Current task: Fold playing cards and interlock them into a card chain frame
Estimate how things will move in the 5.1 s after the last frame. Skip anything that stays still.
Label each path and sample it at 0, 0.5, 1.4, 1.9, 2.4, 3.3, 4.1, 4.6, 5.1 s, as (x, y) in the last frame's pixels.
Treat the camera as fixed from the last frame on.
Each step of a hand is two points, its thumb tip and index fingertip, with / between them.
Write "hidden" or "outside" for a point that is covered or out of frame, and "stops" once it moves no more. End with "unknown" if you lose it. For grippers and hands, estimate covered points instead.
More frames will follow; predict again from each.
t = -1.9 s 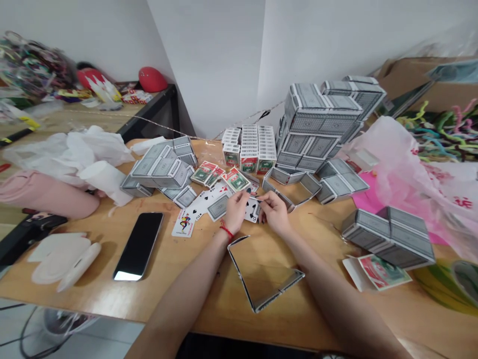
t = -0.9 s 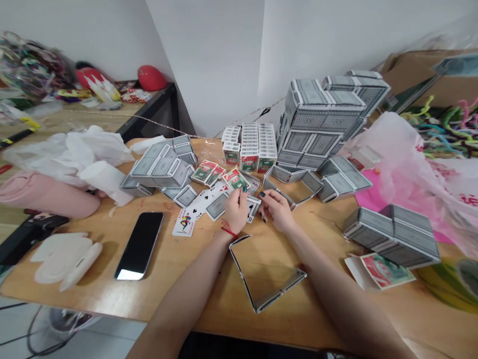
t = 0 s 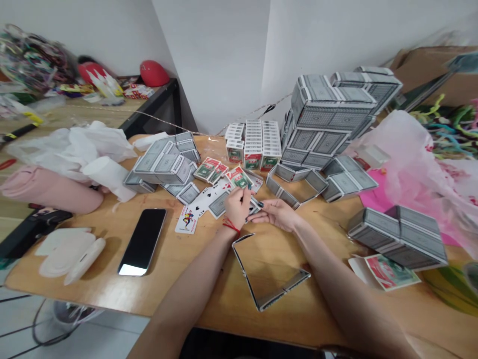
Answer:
black-suited playing card: (254, 206) (254, 205) (257, 206) (256, 206) (259, 207) (261, 193) (260, 195) (258, 202) (259, 209)
left hand: (249, 190)/(255, 195) (248, 189)/(255, 192) (254, 197)/(256, 200) (253, 198)/(254, 204) (262, 201)/(259, 203) (253, 194)/(259, 192) (249, 189)/(251, 186) (254, 194)/(253, 195) (255, 206)/(254, 203)
right hand: (261, 205)/(253, 209) (258, 204)/(253, 208) (263, 205)/(264, 212) (258, 203)/(264, 210) (261, 202)/(266, 208) (270, 195)/(267, 193) (265, 196)/(266, 196) (263, 197)/(261, 199) (259, 205)/(260, 207)

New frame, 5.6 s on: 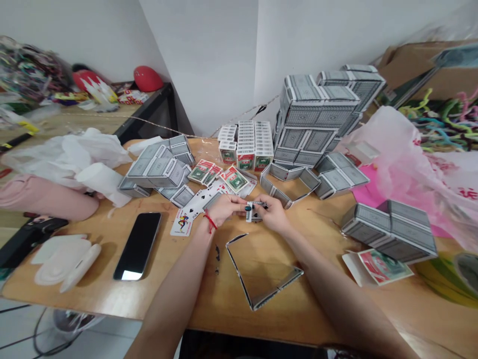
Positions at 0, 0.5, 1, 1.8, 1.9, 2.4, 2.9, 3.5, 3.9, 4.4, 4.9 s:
black-suited playing card: (253, 211) (253, 211) (254, 207) (255, 198) (254, 197) (253, 196) (252, 197) (251, 196) (253, 197) stops
left hand: (251, 208)/(248, 206) (254, 206)/(249, 205) (246, 200)/(247, 200) (250, 198)/(250, 198) (248, 196)/(248, 197) (246, 198)/(248, 194) (248, 196)/(247, 194) (242, 195)/(247, 194) (248, 199)/(252, 197) (251, 197)/(252, 196) (251, 196)/(248, 198)
right hand: (254, 205)/(254, 209) (255, 206)/(255, 210) (255, 201)/(257, 202) (259, 194)/(257, 195) (260, 193)/(256, 191) (259, 197)/(253, 193) (258, 199)/(252, 195) (261, 198)/(255, 195) (260, 198)/(255, 197) (260, 199)/(254, 196) (261, 203)/(252, 194)

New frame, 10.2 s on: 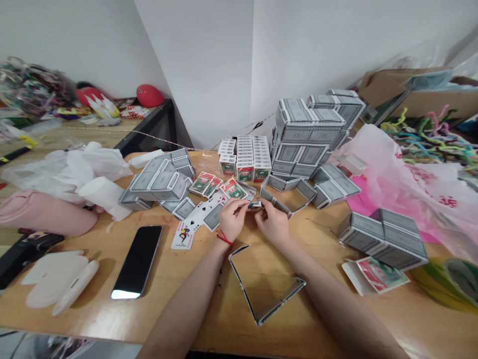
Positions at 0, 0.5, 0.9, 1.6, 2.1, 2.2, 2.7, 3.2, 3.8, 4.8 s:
black-suited playing card: (255, 204) (254, 207) (252, 207) (252, 207) (253, 209) (253, 209) (251, 210) (251, 215) (255, 212) (252, 217)

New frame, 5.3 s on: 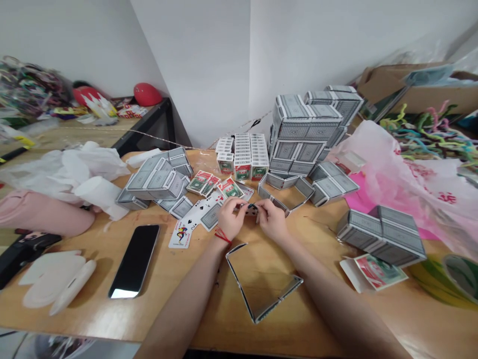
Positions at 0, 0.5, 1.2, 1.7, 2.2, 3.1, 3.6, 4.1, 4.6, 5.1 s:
left hand: (247, 206)/(247, 205) (240, 207)/(248, 203) (246, 208)/(244, 193) (241, 205)/(244, 197) (243, 211)/(247, 210) (246, 207)/(248, 207) (245, 205)/(245, 207) (247, 204)/(244, 204) (243, 206)/(249, 203) (239, 212)/(250, 201)

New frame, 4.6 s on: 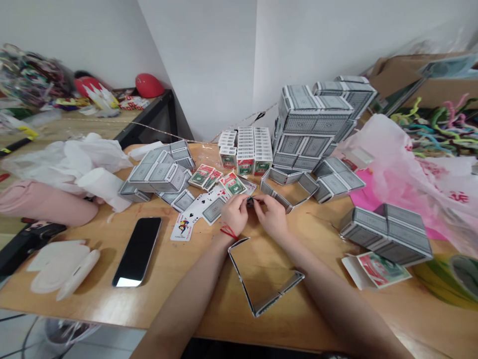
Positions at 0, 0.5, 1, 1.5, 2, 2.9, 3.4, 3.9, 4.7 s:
right hand: (257, 203)/(253, 201) (258, 202)/(256, 201) (259, 202)/(256, 199) (264, 200)/(259, 199) (264, 200)/(260, 198) (258, 203)/(259, 186) (262, 200)/(258, 198) (259, 203)/(255, 202) (258, 203)/(256, 204)

